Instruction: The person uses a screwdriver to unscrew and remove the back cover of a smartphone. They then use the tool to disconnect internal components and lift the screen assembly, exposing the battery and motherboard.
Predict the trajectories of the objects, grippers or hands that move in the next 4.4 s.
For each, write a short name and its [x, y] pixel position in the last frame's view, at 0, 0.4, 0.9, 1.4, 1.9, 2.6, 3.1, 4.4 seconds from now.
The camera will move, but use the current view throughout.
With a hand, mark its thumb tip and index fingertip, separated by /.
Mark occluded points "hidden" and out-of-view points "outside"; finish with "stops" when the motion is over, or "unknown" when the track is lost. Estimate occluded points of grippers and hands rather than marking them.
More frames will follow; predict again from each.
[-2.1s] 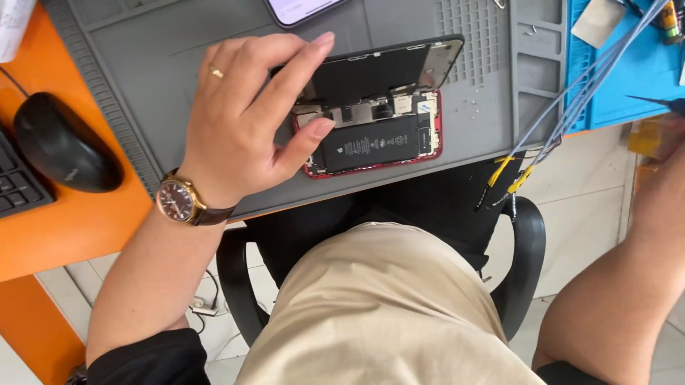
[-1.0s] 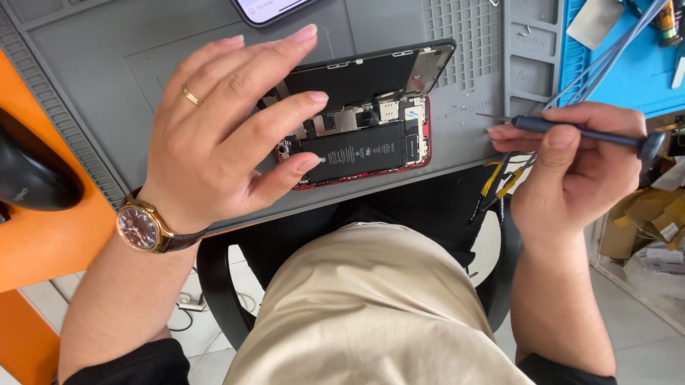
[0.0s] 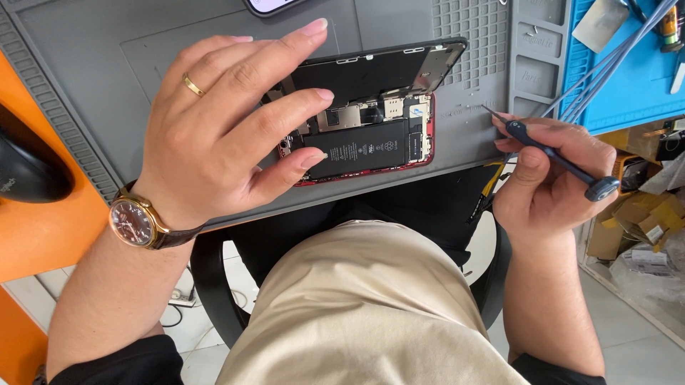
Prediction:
dark blue precision screwdriver: [551, 154] [548, 154] [544, 156] [549, 157] [477, 180] [425, 163] [379, 138] [605, 105]
left hand: [317, 147]/[319, 97] [316, 146]/[319, 97] [315, 145]/[317, 100] [313, 151]/[317, 102] [325, 162]/[300, 140] [340, 175]/[308, 143] [327, 170]/[309, 135] [320, 161]/[327, 119]
right hand: [535, 152]/[545, 133] [533, 152]/[544, 135] [529, 154]/[540, 136] [534, 153]/[545, 135] [450, 179]/[462, 157] [393, 159]/[415, 141] [374, 151]/[371, 143] [626, 141]/[595, 140]

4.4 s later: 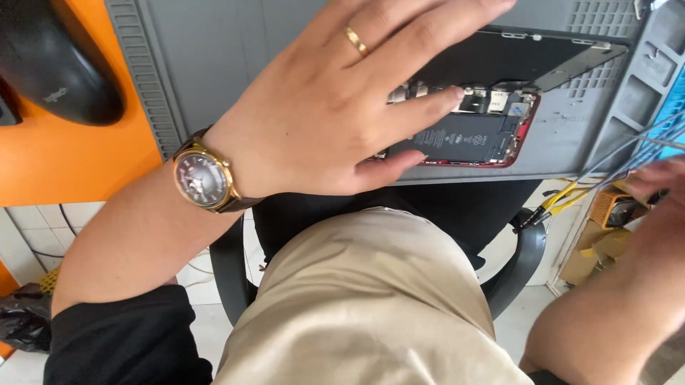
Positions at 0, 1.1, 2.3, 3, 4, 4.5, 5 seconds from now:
dark blue precision screwdriver: [674, 144] [684, 147] [684, 132] [669, 168] [564, 161] [575, 163] [576, 162]
left hand: [413, 143]/[443, 100] [423, 112]/[428, 96] [425, 109]/[426, 96] [451, 99]/[429, 101] [456, 86]/[496, 13] [449, 87]/[499, 18] [446, 86]/[501, 22]
right hand: outside/[652, 176] outside/[665, 137] outside/[676, 126] outside/[659, 154] [574, 165]/[554, 140] [595, 171]/[571, 141] [597, 165]/[572, 142]

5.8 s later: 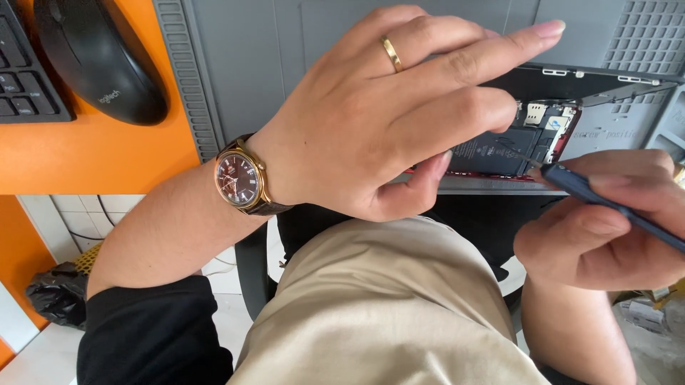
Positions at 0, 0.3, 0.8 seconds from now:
dark blue precision screwdriver: [610, 205] [564, 199] [539, 183]
left hand: [421, 140]/[484, 120] [392, 138]/[476, 122] [397, 120]/[486, 119]
right hand: [616, 203]/[610, 186] [543, 193]/[541, 179] [509, 174]/[515, 160]

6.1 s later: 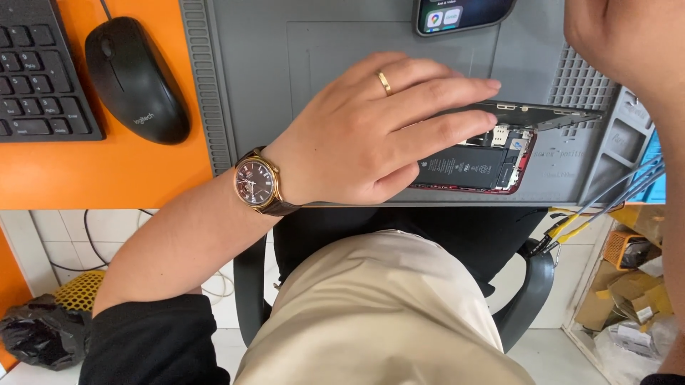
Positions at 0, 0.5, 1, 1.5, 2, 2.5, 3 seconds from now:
dark blue precision screwdriver: hidden hidden hidden [494, 80] [487, 84] [477, 81] [476, 83]
left hand: [405, 136]/[484, 120] [401, 127]/[477, 114] [411, 131]/[483, 123] [419, 136]/[470, 133] [418, 144]/[469, 135] [421, 142]/[467, 136] [425, 141]/[463, 139]
right hand: outside/[618, 10] [629, 2]/outside unknown

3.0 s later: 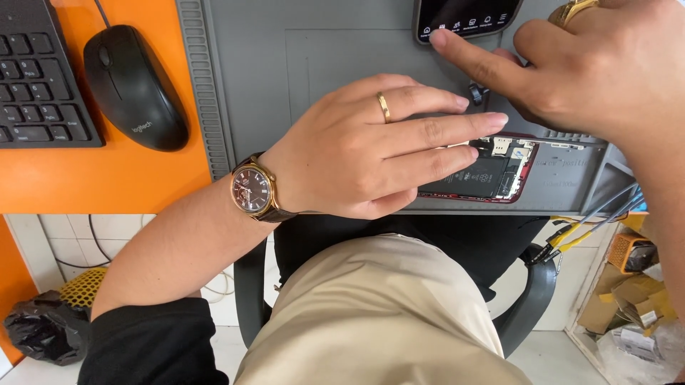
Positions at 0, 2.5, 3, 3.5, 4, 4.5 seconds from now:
dark blue precision screwdriver: [478, 93] [550, 39] [581, 69] [641, 125] outside outside
red smartphone with hinged-open screen: [478, 164] [483, 160] [484, 160] [479, 156] [492, 158] [492, 157]
left hand: [425, 153]/[464, 153] [432, 137]/[465, 147] [433, 138]/[465, 147] [424, 142]/[466, 144] [423, 136]/[460, 146] [417, 136]/[453, 146]
right hand: [525, 23]/[440, 34] [611, 13]/[577, 17] [618, 38]/[553, 5] outside/[665, 193] outside outside

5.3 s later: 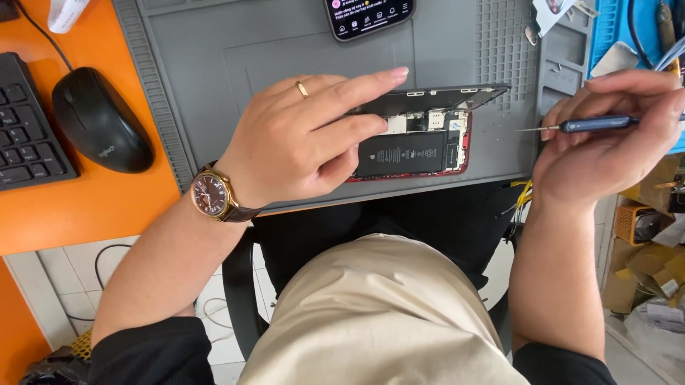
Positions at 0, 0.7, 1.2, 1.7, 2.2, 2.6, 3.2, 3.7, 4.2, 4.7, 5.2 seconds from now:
dark blue precision screwdriver: [610, 123] [618, 121] [650, 117] [581, 155] [574, 151] [571, 154] [567, 155] [567, 156] [502, 171] [492, 164] [451, 142]
left hand: [344, 122]/[370, 130] [345, 122]/[367, 131] [349, 115]/[369, 128] [346, 116]/[371, 125] [348, 116]/[370, 126] [348, 116]/[369, 128] [348, 114]/[367, 128] [344, 115]/[365, 127] [342, 113]/[373, 113] stops
right hand: [674, 108]/[596, 87] [674, 101]/[597, 85] [669, 123]/[644, 106] [549, 134]/[556, 143] [544, 129]/[552, 140] [542, 135]/[550, 140] [538, 136]/[547, 143] [535, 139]/[546, 143] [475, 156]/[477, 147] [463, 148]/[464, 143] [447, 144]/[449, 127]

